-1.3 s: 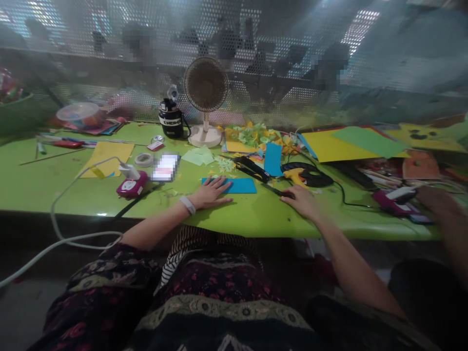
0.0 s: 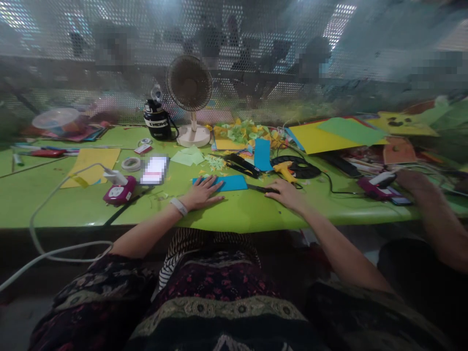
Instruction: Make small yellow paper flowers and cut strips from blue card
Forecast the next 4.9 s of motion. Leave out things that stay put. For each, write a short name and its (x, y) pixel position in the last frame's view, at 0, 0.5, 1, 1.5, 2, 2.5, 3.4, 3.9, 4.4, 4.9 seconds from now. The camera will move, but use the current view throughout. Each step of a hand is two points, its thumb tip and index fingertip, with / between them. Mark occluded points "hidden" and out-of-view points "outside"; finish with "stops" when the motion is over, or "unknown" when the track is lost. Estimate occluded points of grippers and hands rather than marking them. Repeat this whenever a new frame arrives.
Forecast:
yellow and black utility knife: (269, 190) (269, 190) (266, 190) (267, 191) (263, 192) (262, 195) (253, 197) (250, 193) (242, 194) (236, 195)
left hand: (222, 198)/(223, 182) (223, 201)/(227, 186) (223, 201)/(227, 186) (223, 201)/(227, 187) (223, 201)/(227, 186) (224, 202)/(227, 186) (225, 201)/(225, 183) (208, 185)/(214, 179) (204, 185)/(212, 181) (203, 185)/(213, 182)
right hand: (264, 193)/(261, 191) (265, 195)/(267, 192) (263, 192)/(257, 188) (266, 194)/(260, 189) (262, 195)/(256, 191) (258, 197)/(252, 192) (248, 199)/(243, 194) (250, 196)/(244, 192) (243, 196)/(237, 191) (237, 198)/(232, 192)

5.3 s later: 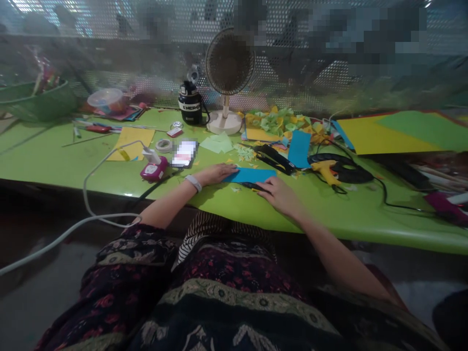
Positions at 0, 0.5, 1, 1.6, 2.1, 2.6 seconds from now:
yellow and black utility knife: (257, 188) (256, 188) (247, 187) (265, 196) stops
narrow folded blue card strip: (249, 176) (251, 175) (249, 175) (247, 176) (252, 166) (302, 149)
left hand: (230, 174)/(239, 171) (232, 174)/(239, 168) (231, 175)/(239, 170) (232, 180)/(228, 171) (231, 160)/(227, 148) (231, 164)/(226, 151)
right hand: (258, 191)/(252, 185) (254, 191)/(249, 185) (247, 190)/(242, 184) (259, 177)/(258, 168) (264, 162)/(264, 164) (305, 146)/(305, 150)

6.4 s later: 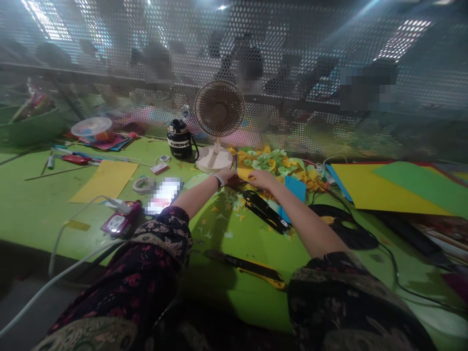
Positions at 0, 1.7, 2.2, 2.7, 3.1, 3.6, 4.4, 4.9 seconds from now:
yellow and black utility knife: (249, 268) (249, 268) (249, 268) (249, 268) (244, 262) (301, 256) stops
wide blue card sheet: hidden (244, 169) (244, 165) (229, 161) (209, 194) (218, 231) (232, 234) (228, 230)
small stack of orange-yellow paper: (246, 175) (253, 167) (255, 168) (255, 173) (256, 177) stops
right hand: (249, 182)/(248, 179) (254, 173)/(255, 173) (259, 177)/(256, 176) unknown

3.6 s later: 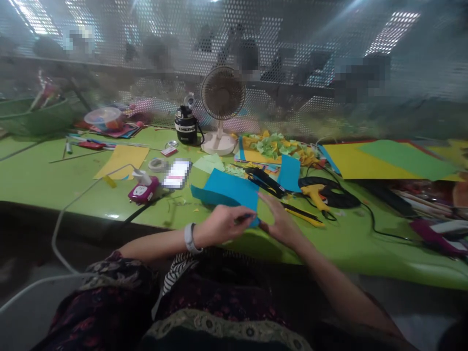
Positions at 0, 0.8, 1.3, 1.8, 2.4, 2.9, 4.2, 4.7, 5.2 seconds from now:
wide blue card sheet: (230, 194) (239, 203) (236, 200) (236, 200) (236, 200) (235, 200) (235, 200) (235, 200) (232, 195)
left hand: (253, 219)/(257, 215) (242, 234)/(249, 206) (240, 220)/(243, 206) (235, 221)/(244, 211) (238, 221)/(243, 211) (238, 221)/(243, 211) (240, 243)/(242, 209) (229, 238)/(236, 209) (215, 229)/(222, 201)
right hand: (259, 221)/(256, 201) (256, 201)/(261, 185) (247, 219)/(241, 204) (248, 220)/(242, 206) (248, 221)/(242, 207) (247, 220)/(243, 208) (241, 227)/(240, 208) (248, 242)/(247, 212) (253, 229)/(251, 204)

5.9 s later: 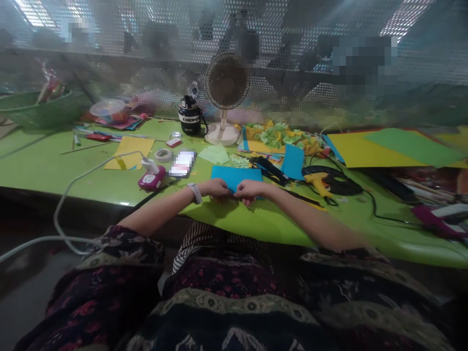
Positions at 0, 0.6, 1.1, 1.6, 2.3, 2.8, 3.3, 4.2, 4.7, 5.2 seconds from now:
yellow and black utility knife: (304, 200) hidden hidden hidden hidden (291, 197) (293, 204) stops
left hand: (233, 195)/(226, 198) (235, 196)/(222, 198) (261, 202)/(245, 201) (226, 199)/(209, 197) (208, 191)/(193, 195) (243, 198)/(243, 181) (242, 199)/(242, 184) unknown
right hand: (229, 196)/(239, 198) (256, 201)/(270, 203) (257, 202)/(270, 203) (259, 203)/(273, 202) (275, 198)/(282, 202) (290, 200)/(291, 198) (296, 208)/(292, 204) stops

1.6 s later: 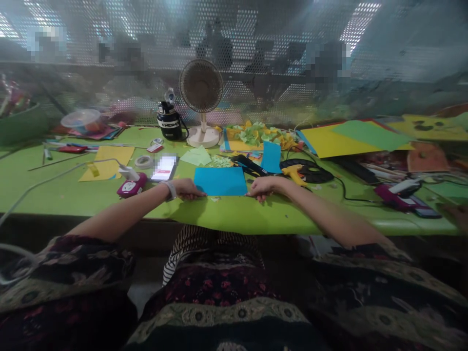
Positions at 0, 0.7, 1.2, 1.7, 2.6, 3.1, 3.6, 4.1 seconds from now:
left hand: (211, 199)/(195, 198) (193, 192)/(178, 198) (228, 196)/(227, 179) (227, 197)/(227, 183) unknown
right hand: (243, 199)/(256, 197) (257, 193)/(264, 195) (272, 193)/(273, 191) (278, 199)/(274, 197) stops

